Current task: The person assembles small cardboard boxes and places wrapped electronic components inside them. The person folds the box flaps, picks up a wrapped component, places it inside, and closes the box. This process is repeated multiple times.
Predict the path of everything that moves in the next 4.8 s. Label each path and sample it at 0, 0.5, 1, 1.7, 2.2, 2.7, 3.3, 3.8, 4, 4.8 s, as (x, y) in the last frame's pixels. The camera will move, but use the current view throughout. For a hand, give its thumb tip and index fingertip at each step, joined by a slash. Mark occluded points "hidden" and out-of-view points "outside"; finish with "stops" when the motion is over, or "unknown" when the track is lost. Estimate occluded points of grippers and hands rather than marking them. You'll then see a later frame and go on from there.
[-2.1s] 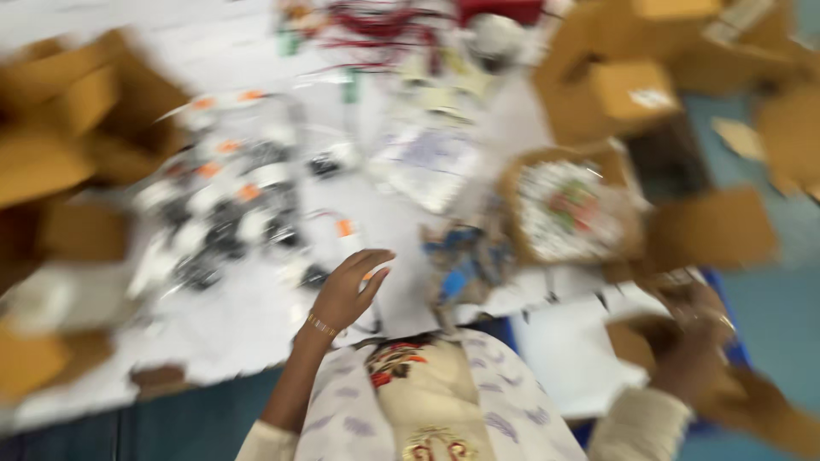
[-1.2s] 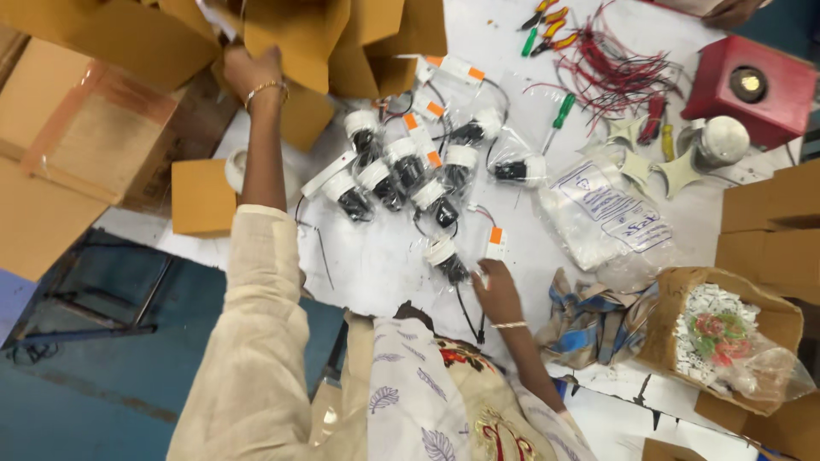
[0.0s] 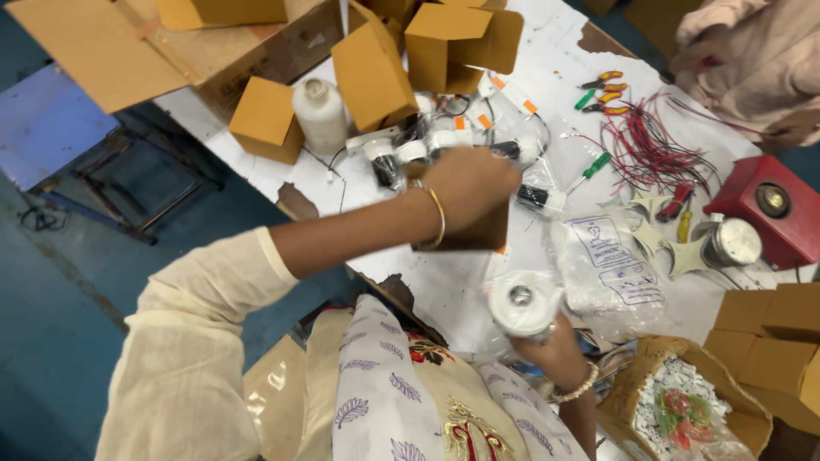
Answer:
small open brown cardboard box: (468, 218) (428, 263) (417, 255) (424, 257) (429, 252) (410, 257) (397, 261) (389, 248) stops
plastic-wrapped light with wired driver: (525, 305) (526, 278) (506, 281) (505, 283) (503, 281) (495, 275) (488, 279) (470, 259) (466, 242) (463, 247)
left hand: (490, 185)/(491, 183) (428, 241)/(436, 227) (406, 257)/(405, 255) (416, 266)/(425, 255) (418, 266)/(417, 268) (401, 256)/(408, 251) (390, 257)/(394, 254) (384, 255)/(393, 249) (395, 245)/(397, 240) (394, 249)/(394, 242)
right hand: (509, 334)/(514, 294) (506, 291)/(519, 284) (493, 294)/(502, 289) (494, 297)/(502, 292) (492, 295)/(500, 289) (486, 290)/(494, 283) (482, 294)/(493, 283) (470, 279)/(489, 266) (474, 265)/(496, 246) outside

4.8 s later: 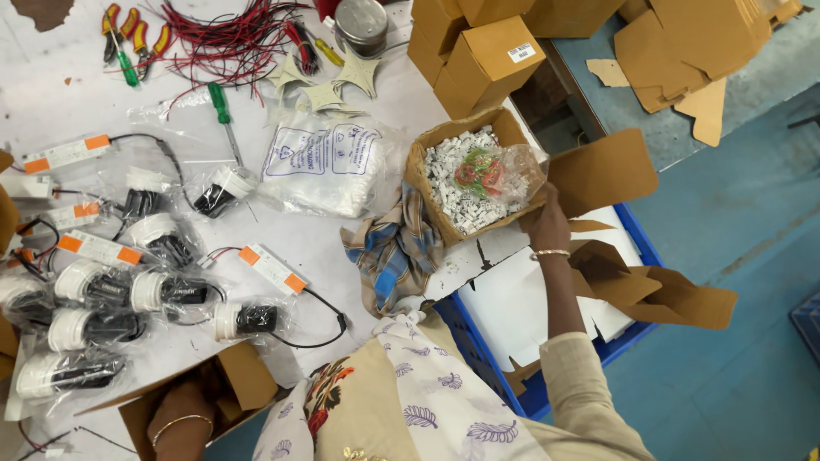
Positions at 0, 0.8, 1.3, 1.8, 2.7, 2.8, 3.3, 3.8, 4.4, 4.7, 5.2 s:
small open brown cardboard box: (199, 403) (169, 416) (169, 416) (169, 416) (169, 416) (169, 416) (166, 400) (177, 389) (153, 413) (209, 369) (207, 362)
plastic-wrapped light with wired driver: (246, 319) (246, 319) (246, 319) (246, 319) (246, 319) (246, 319) (266, 285) (175, 397) (139, 434) (205, 381) (176, 412)
brown cardboard box with long flap: (583, 186) (527, 94) (541, 121) (592, 106) (488, 238) (488, 238) (488, 238) (488, 238) (488, 238) hidden hidden
left hand: (206, 400)/(199, 393) (400, 250)/(310, 173) (378, 239)/(366, 216) (332, 231)/(265, 176) outside (113, 453)/outside (129, 449)/(104, 440) (151, 439)/(120, 425) (157, 457)/(139, 439) (220, 378)/(176, 385) (226, 406)/(203, 395)
right hand: (542, 213)/(545, 195) (553, 159)/(524, 144) (594, 185)/(572, 155) (594, 145)/(645, 137) (450, 179)/(446, 177) (332, 247)/(325, 230) (271, 300)/(267, 287) (193, 409)/(160, 382) (244, 281)/(267, 272) (250, 295)/(265, 268) (176, 436)/(153, 394)

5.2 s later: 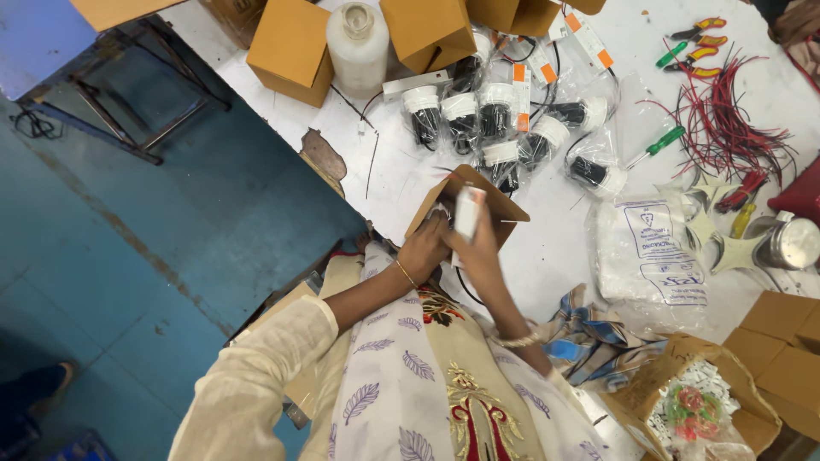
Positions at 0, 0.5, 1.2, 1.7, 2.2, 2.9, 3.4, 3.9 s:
small open brown cardboard box: (469, 218) (472, 217) (471, 204) (477, 203) (480, 193) (480, 198) (485, 205) (484, 207)
plastic-wrapped light with wired driver: (441, 215) (447, 215) (450, 214) (454, 215) (451, 198) (452, 196) (462, 230) (468, 217)
left hand: (439, 246)/(444, 225) (436, 252)/(442, 223) (456, 280)/(469, 256) (449, 238)/(451, 223) (442, 241)/(442, 230) (435, 241)/(442, 231) (439, 221)/(471, 202) (465, 219)/(488, 195)
right hand: (449, 234)/(469, 201) (445, 225)/(473, 203) (487, 217)/(488, 218) (464, 256)/(468, 254) (456, 216)/(458, 208) (446, 228)/(438, 219) (486, 249)/(518, 220) (456, 257)/(470, 230)

